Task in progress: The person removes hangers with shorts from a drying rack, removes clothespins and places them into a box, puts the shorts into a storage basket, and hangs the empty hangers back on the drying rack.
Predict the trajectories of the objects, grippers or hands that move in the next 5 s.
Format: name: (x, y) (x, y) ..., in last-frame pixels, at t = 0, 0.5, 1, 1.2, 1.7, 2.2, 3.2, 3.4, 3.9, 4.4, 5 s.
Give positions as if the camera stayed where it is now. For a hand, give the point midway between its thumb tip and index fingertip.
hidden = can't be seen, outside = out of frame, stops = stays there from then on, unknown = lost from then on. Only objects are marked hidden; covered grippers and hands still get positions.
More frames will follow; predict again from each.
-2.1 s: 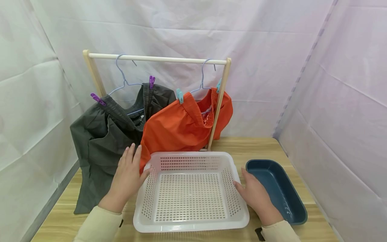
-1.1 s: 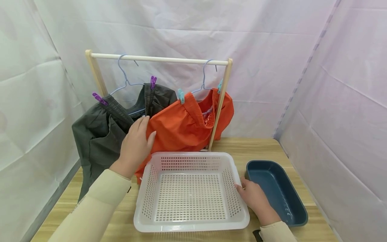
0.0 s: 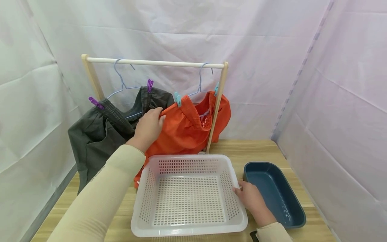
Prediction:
orange shorts: (183, 129) (183, 130) (183, 130) (183, 130) (181, 128) (178, 127) (170, 128) (168, 128) (163, 129) (159, 131) (155, 134)
light blue wire hanger: (200, 89) (200, 90) (199, 90) (200, 89) (195, 86) (189, 84) (172, 80) (169, 80) (160, 81) (153, 85) (149, 90)
teal clothespin: (216, 90) (216, 90) (216, 90) (217, 89) (214, 85) (209, 83) (196, 77) (193, 76) (187, 77) (185, 80) (183, 85)
teal clothespin: (178, 99) (178, 99) (178, 100) (177, 99) (173, 96) (166, 95) (147, 93) (143, 94) (131, 96) (122, 101) (113, 106)
left hand: (163, 113) (166, 112) (166, 111) (166, 111) (160, 108) (153, 108) (135, 108) (131, 108) (120, 112) (110, 115) (100, 120)

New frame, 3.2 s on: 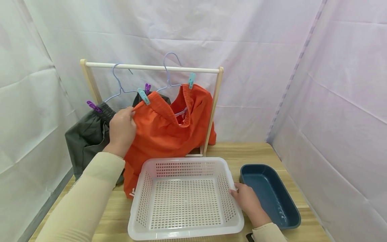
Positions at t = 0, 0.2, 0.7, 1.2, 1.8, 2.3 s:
orange shorts: (166, 130) (165, 130) (160, 131) (155, 133) (151, 136) (153, 140)
light blue wire hanger: (169, 84) (166, 84) (157, 85) (150, 89) (146, 94) (151, 99)
teal clothespin: (192, 81) (189, 81) (183, 81) (180, 84) (179, 88) (188, 95)
teal clothespin: (144, 97) (140, 97) (129, 99) (120, 104) (111, 109) (112, 113)
left hand: (133, 110) (129, 111) (118, 115) (108, 118) (98, 123) (99, 124)

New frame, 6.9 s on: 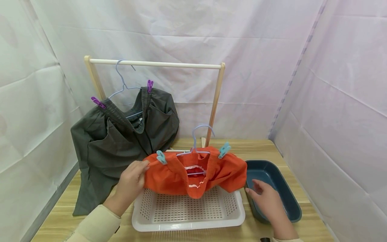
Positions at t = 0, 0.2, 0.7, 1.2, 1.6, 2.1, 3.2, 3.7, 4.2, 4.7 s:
light blue wire hanger: (194, 151) (195, 153) (199, 159) (199, 165) (198, 165) (196, 166) stops
teal clothespin: (224, 151) (225, 153) (227, 161) (227, 165) (226, 166) (224, 165) (223, 166) (223, 167) (224, 170) (224, 171)
teal clothespin: (161, 158) (162, 160) (164, 166) (166, 171) (166, 173) (166, 175) stops
left hand: (148, 165) (148, 167) (150, 173) (151, 178) (153, 182) (153, 184) stops
right hand: (250, 187) (251, 181) (242, 172) (237, 172) (232, 171) (227, 166) (224, 164) (224, 169) (225, 173) (225, 174)

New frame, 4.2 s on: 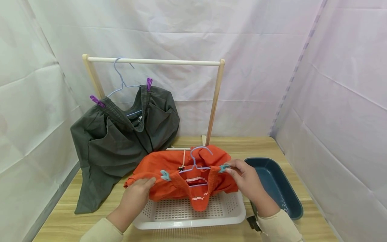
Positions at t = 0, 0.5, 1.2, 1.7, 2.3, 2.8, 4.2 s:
light blue wire hanger: (195, 167) (195, 167) (195, 166) (191, 158) (190, 162) stops
teal clothespin: (224, 168) (224, 169) (223, 170) (222, 170) (231, 168) (243, 165) (255, 168)
right hand: (226, 171) (226, 172) (224, 175) (224, 175) (233, 172) (244, 169) (253, 169)

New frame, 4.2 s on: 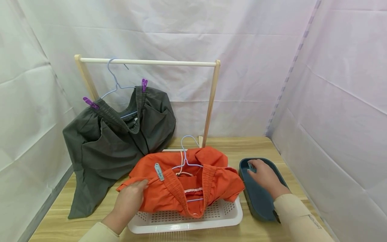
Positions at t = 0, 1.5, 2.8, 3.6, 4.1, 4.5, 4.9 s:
teal clothespin: (252, 168) (249, 174) hidden hidden (249, 183) stops
right hand: (249, 169) (250, 180) unknown

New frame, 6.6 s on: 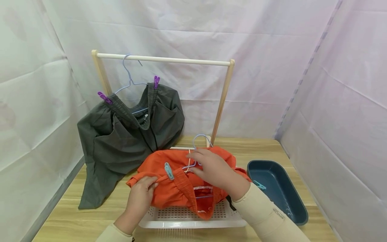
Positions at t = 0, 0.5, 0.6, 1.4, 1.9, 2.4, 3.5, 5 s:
light blue wire hanger: (196, 162) (196, 145) (196, 146) (197, 154) (197, 157) hidden (197, 160) (190, 168)
teal clothespin: (169, 171) (169, 171) (169, 172) (169, 172) (169, 172) (169, 172) (171, 174) (178, 158)
right hand: (188, 166) (176, 162) (174, 163) (167, 166) (165, 170) (164, 172) (166, 172) (177, 155)

